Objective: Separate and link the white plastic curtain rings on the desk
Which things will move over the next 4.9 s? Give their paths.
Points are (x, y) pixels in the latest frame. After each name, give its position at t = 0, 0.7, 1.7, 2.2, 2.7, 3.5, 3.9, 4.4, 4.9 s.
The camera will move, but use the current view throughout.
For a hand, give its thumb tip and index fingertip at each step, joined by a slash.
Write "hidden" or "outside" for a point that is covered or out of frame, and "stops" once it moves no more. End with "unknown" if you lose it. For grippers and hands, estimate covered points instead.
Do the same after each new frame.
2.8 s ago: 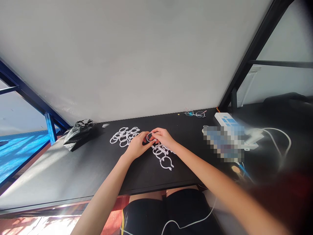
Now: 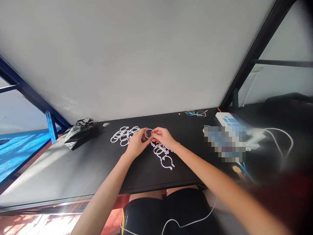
white plastic curtain ring: (149, 134) (149, 134) (147, 133) (147, 134) (147, 136) (145, 138) (134, 131) hidden hidden
white plastic curtain ring: hidden hidden (153, 142) (153, 142) (153, 142) (153, 142) (153, 142) (154, 140) (154, 132)
left hand: (152, 138)/(149, 130) (152, 138)/(150, 131) (151, 134)/(147, 134) (150, 133)/(148, 135) (148, 132)/(147, 140) (142, 130)/(145, 140) (139, 129)/(135, 134) (143, 135)/(137, 135) (146, 132)/(145, 128)
right hand: (151, 135)/(151, 134) (150, 136)/(151, 133) (152, 133)/(151, 134) (152, 132)/(152, 134) (149, 133)/(150, 135) (146, 139)/(147, 138) (156, 126)/(156, 128) (155, 138)/(154, 138) (155, 130)/(155, 130)

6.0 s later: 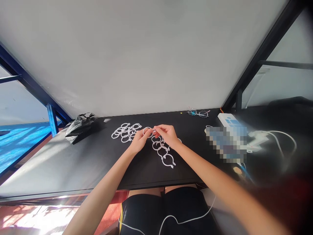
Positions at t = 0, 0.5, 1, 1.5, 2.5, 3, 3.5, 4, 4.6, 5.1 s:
white plastic curtain ring: (150, 131) (150, 133) (150, 132) (149, 132) (147, 139) stops
white plastic curtain ring: hidden hidden hidden hidden (155, 139) (154, 130) (152, 130) stops
left hand: (152, 129)/(151, 137) (155, 133)/(152, 140) (147, 128)/(151, 136) (147, 126)/(151, 137) (150, 136)/(146, 136) (149, 132)/(148, 128) (153, 135)/(153, 124) (152, 131)/(153, 131) (152, 130)/(152, 136) (152, 130)/(151, 138)
right hand: (155, 127)/(153, 130) (153, 129)/(154, 131) (152, 131)/(153, 132) (152, 130)/(154, 133) (151, 142)/(151, 142) (153, 133)/(153, 135) (155, 127)/(155, 128) (153, 130)/(153, 130) stops

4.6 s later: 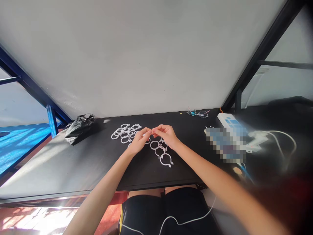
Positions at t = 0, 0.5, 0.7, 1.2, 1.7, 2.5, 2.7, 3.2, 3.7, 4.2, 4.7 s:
left hand: (152, 130)/(151, 137) (151, 131)/(150, 138) (152, 131)/(150, 138) (151, 131)/(150, 138) (152, 132)/(150, 138) (152, 134)/(149, 142) stops

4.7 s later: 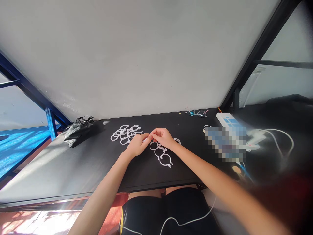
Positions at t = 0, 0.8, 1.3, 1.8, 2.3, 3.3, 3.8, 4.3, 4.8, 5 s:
white plastic curtain ring: (149, 135) (149, 135) (148, 135) (141, 133) (140, 134) hidden hidden hidden hidden hidden
white plastic curtain ring: (154, 146) (154, 146) (154, 146) (154, 146) (155, 145) (153, 138) (152, 132) stops
left hand: (152, 136)/(146, 144) (151, 136)/(147, 144) (151, 136)/(148, 142) (146, 134)/(143, 132) (142, 134)/(141, 132) (154, 144)/(156, 143) (151, 138)/(152, 136) (152, 135)/(148, 133) (152, 135)/(149, 130) (155, 138)/(154, 131)
right hand: (149, 135)/(151, 137) (149, 135)/(150, 137) (149, 134)/(150, 136) (151, 137)/(149, 139) (155, 144)/(151, 145) (158, 136)/(155, 136) (154, 134)/(152, 134) (150, 136)/(147, 132) (152, 132)/(151, 133) (151, 132)/(152, 133)

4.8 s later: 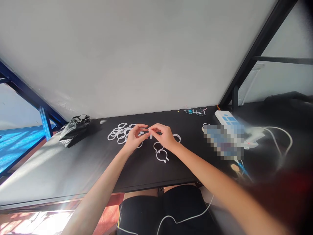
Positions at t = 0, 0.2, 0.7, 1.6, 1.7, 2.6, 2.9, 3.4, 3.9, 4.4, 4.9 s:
white plastic curtain ring: (149, 133) (149, 133) (149, 132) (138, 131) (138, 131) hidden hidden hidden hidden hidden hidden
tangled pair of white curtain rings: (158, 146) (158, 146) (158, 146) (158, 146) (154, 142) (156, 138) (158, 134) (151, 135) (148, 143) (147, 137) (143, 134)
left hand: (150, 134)/(147, 128) (153, 137)/(152, 130) (153, 137)/(153, 132) (142, 133)/(138, 123) (142, 133)/(139, 124) (147, 135)/(150, 134) (149, 135)/(152, 132) (155, 139)/(154, 129) (154, 135)/(153, 132) (148, 128)/(149, 131) (141, 125)/(145, 127)
right hand: (150, 131)/(149, 132) (149, 130)/(150, 132) (149, 130)/(151, 132) (147, 148)/(149, 143) (150, 145)/(149, 143) (155, 140)/(151, 136) (156, 135)/(154, 131) (153, 128)/(154, 128) (152, 127)/(154, 127) (148, 131)/(150, 130) (149, 132)/(152, 130)

